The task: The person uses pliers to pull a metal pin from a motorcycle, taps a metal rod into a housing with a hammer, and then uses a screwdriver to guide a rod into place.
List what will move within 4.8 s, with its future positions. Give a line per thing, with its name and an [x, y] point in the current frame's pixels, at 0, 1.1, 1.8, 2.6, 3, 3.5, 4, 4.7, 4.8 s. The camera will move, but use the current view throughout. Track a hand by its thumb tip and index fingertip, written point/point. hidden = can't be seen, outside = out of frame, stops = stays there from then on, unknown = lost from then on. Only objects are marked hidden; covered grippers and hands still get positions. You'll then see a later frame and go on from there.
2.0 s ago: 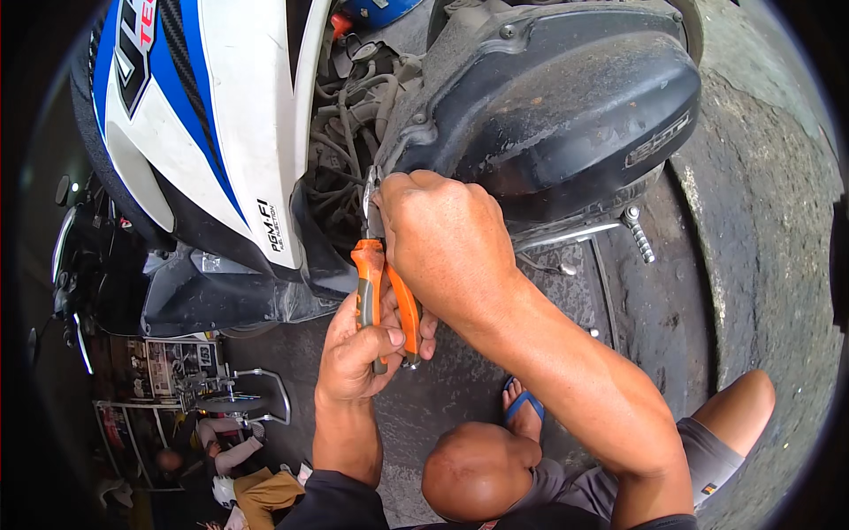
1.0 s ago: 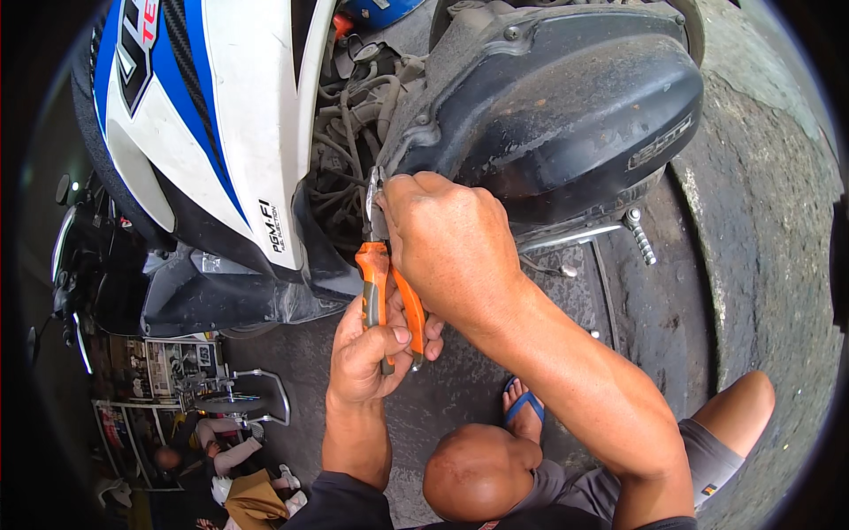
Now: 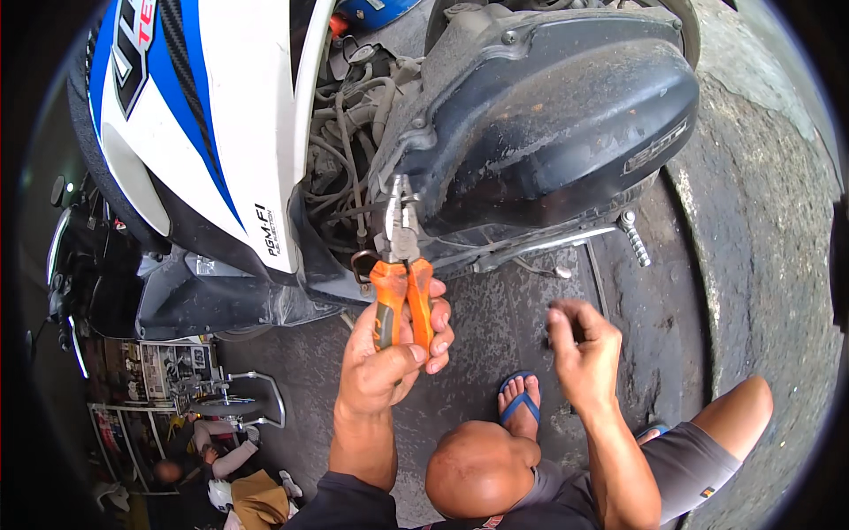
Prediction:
orange-handled pliers: [402, 268] [382, 270] [373, 259] [403, 264] [374, 269] [361, 264] stops
left hand: [417, 355]/[434, 280] [415, 340]/[425, 273] [426, 313]/[425, 266] [446, 285]/[447, 260] [393, 318]/[407, 282] [359, 320]/[394, 280] [356, 318]/[390, 274] [362, 341]/[394, 280] [362, 337]/[395, 281]
right hand: [552, 316]/[556, 304] [393, 207]/[402, 201] [375, 202]/[394, 202] [407, 211]/[410, 202] [397, 214]/[402, 207] [385, 210]/[399, 206] stops

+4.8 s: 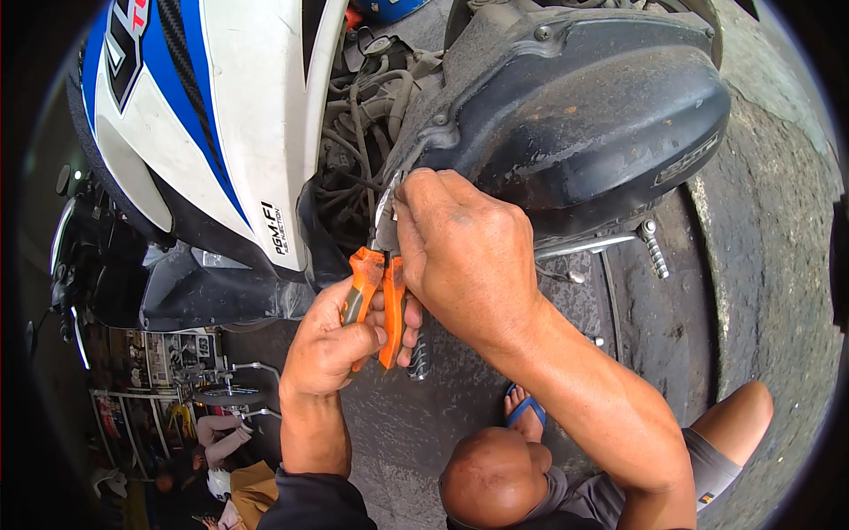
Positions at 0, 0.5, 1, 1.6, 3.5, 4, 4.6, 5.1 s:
orange-handled pliers: [379, 264] [364, 255] [371, 254] [370, 254] [382, 256] stops
left hand: [375, 341]/[411, 284] [362, 302]/[395, 281] [378, 301]/[406, 283] [379, 303]/[404, 283] [403, 293]/[423, 274] [402, 292]/[423, 272] [402, 290]/[423, 273] [410, 295]/[429, 281]
right hand: [408, 208]/[421, 206] [399, 207]/[415, 198] [401, 194]/[410, 190] [398, 195]/[404, 188] unknown

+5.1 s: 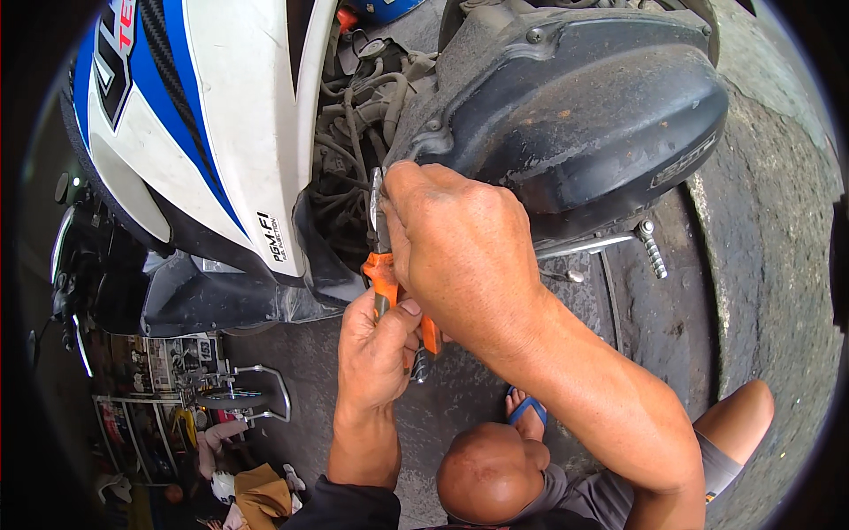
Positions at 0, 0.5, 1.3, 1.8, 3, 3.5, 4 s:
orange-handled pliers: [382, 265] [393, 261] [405, 266] [483, 335] hidden hidden hidden
left hand: [408, 300]/[427, 286] [414, 305]/[432, 269] [427, 309]/[444, 270] [490, 375]/[504, 334] [505, 352]/[496, 340] [494, 355]/[490, 348] [491, 354]/[488, 348]
right hand: [396, 203]/[411, 206] [540, 309]/[541, 306] [560, 368]/[582, 359] [519, 294]/[523, 277] [369, 190]/[371, 177] stops

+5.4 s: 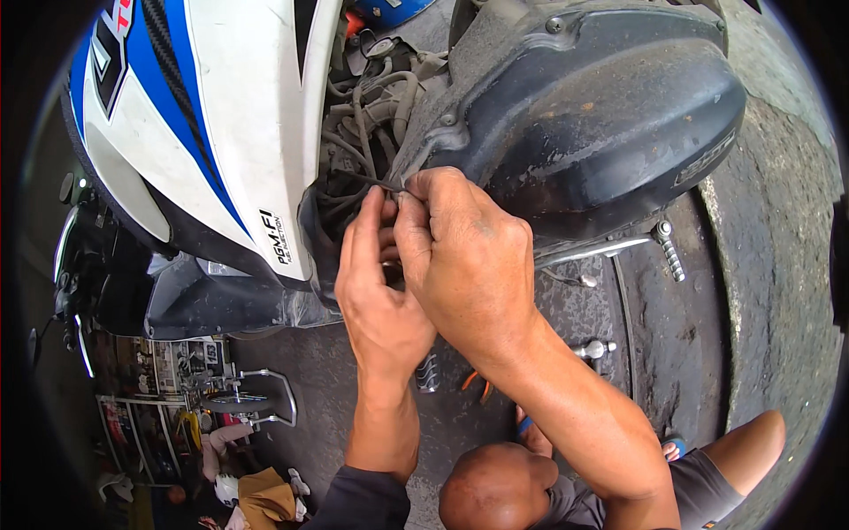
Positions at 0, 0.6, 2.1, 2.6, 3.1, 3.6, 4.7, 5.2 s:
thin metal rod: [390, 187] [388, 194] [384, 210] [401, 199] [392, 212] stops
ball-peen hammer: [593, 355] [593, 355] [593, 355] [594, 366] [534, 339] [501, 288] [521, 319] [524, 318]
left hand: [416, 236]/[380, 186] [398, 233]/[365, 189] [384, 205]/[369, 185] [395, 188]/[385, 172] [388, 203]/[379, 187] stops
right hand: [411, 203]/[425, 192] [410, 211]/[421, 197] [459, 299]/[464, 258] [587, 382]/[603, 377] [499, 374]/[525, 357] [469, 328]/[494, 296] [496, 358]/[508, 354] [500, 358]/[511, 356]

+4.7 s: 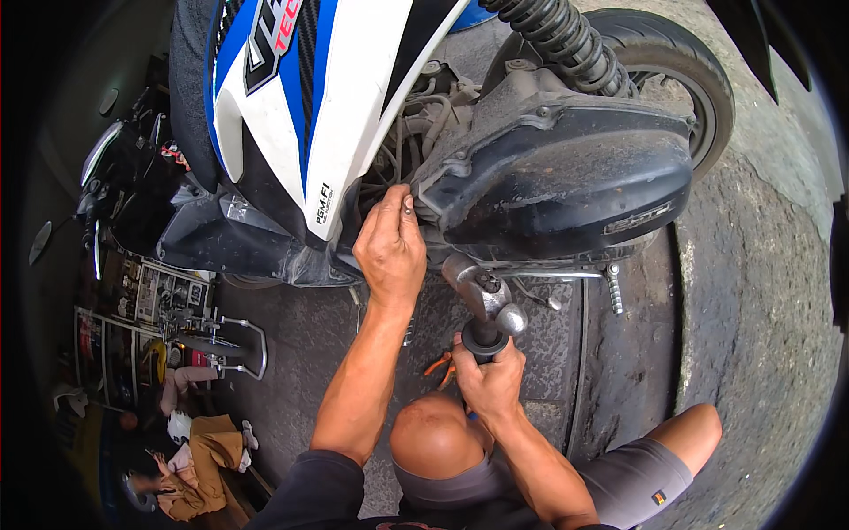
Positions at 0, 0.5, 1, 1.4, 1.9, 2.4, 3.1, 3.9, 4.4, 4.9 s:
ball-peen hammer: [484, 309] [486, 309] [488, 312] [486, 314] [487, 314] [483, 302] [482, 278] [489, 297] stops
right hand: [458, 336]/[468, 335] [462, 337]/[471, 339] [463, 340]/[473, 340] [463, 341]/[474, 340] [462, 341]/[473, 341] [460, 329]/[471, 327] [443, 292]/[459, 271] [460, 325]/[468, 328] stops

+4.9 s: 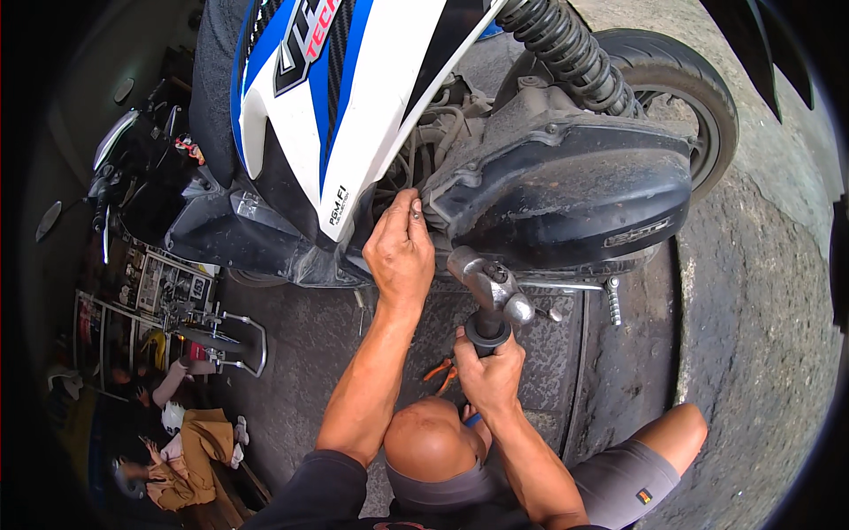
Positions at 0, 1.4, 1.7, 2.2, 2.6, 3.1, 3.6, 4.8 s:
ball-peen hammer: [491, 302] [512, 309] [505, 311] [506, 309] [505, 303] [504, 296] stops

